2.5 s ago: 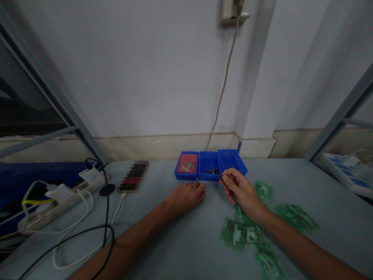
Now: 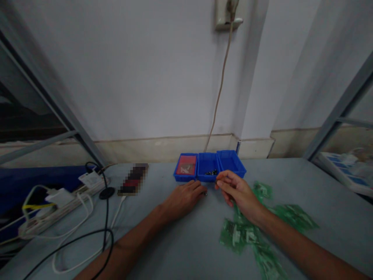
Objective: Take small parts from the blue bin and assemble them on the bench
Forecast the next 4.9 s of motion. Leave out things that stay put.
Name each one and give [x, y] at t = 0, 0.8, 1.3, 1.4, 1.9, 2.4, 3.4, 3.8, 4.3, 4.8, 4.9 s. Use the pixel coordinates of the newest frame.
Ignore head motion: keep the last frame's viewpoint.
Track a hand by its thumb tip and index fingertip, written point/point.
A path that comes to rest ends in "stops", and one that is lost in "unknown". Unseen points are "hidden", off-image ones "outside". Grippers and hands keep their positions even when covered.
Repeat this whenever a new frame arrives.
right hand: [217, 181]/[217, 181] [221, 176]/[222, 183] [216, 182]/[217, 183] [220, 177]/[219, 184] [217, 183]/[218, 183] [219, 177]/[220, 179] [211, 200]/[207, 196] [214, 198]/[213, 198] [218, 181]/[218, 181] [220, 178]/[218, 180] [219, 178]/[218, 180]

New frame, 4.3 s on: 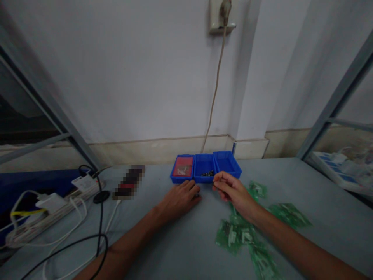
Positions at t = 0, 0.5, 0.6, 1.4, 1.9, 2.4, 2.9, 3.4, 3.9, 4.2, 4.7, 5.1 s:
left hand: [201, 198]/[198, 195] [200, 198]/[198, 195] [198, 199]/[197, 194] [197, 198]/[197, 193] [197, 199]/[192, 191] [194, 196]/[192, 192] stops

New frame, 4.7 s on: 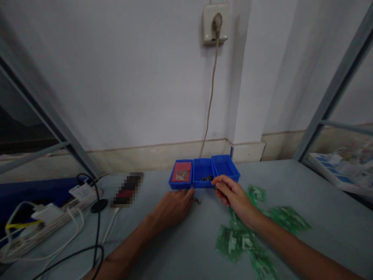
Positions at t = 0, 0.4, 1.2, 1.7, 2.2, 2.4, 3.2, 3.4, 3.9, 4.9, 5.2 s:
left hand: [192, 201]/[192, 196] [193, 201]/[192, 197] [192, 202]/[191, 196] [193, 203]/[187, 200] [182, 208]/[182, 204] [183, 210]/[179, 209] [179, 213]/[179, 210] [183, 211]/[181, 207] [187, 204]/[181, 203] [188, 202]/[188, 201] [189, 204]/[190, 196]

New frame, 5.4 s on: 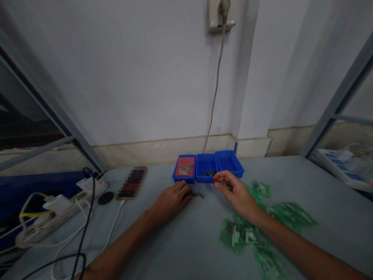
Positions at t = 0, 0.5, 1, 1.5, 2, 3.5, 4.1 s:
left hand: [192, 196]/[192, 194] [194, 196]/[192, 195] [193, 195]/[191, 195] [191, 195]/[194, 192] [195, 196]/[196, 193] [188, 198]/[183, 194] [183, 200]/[185, 196]

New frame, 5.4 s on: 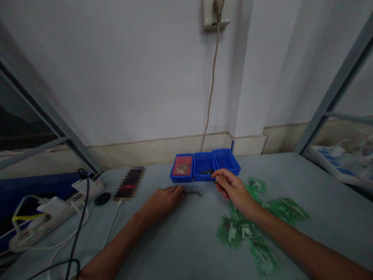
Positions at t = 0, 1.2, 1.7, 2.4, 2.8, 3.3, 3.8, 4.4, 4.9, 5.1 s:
left hand: [183, 197]/[183, 194] [182, 190]/[179, 190] [180, 187]/[175, 188] [178, 197]/[174, 201] [182, 196]/[180, 194] [185, 195]/[183, 193] stops

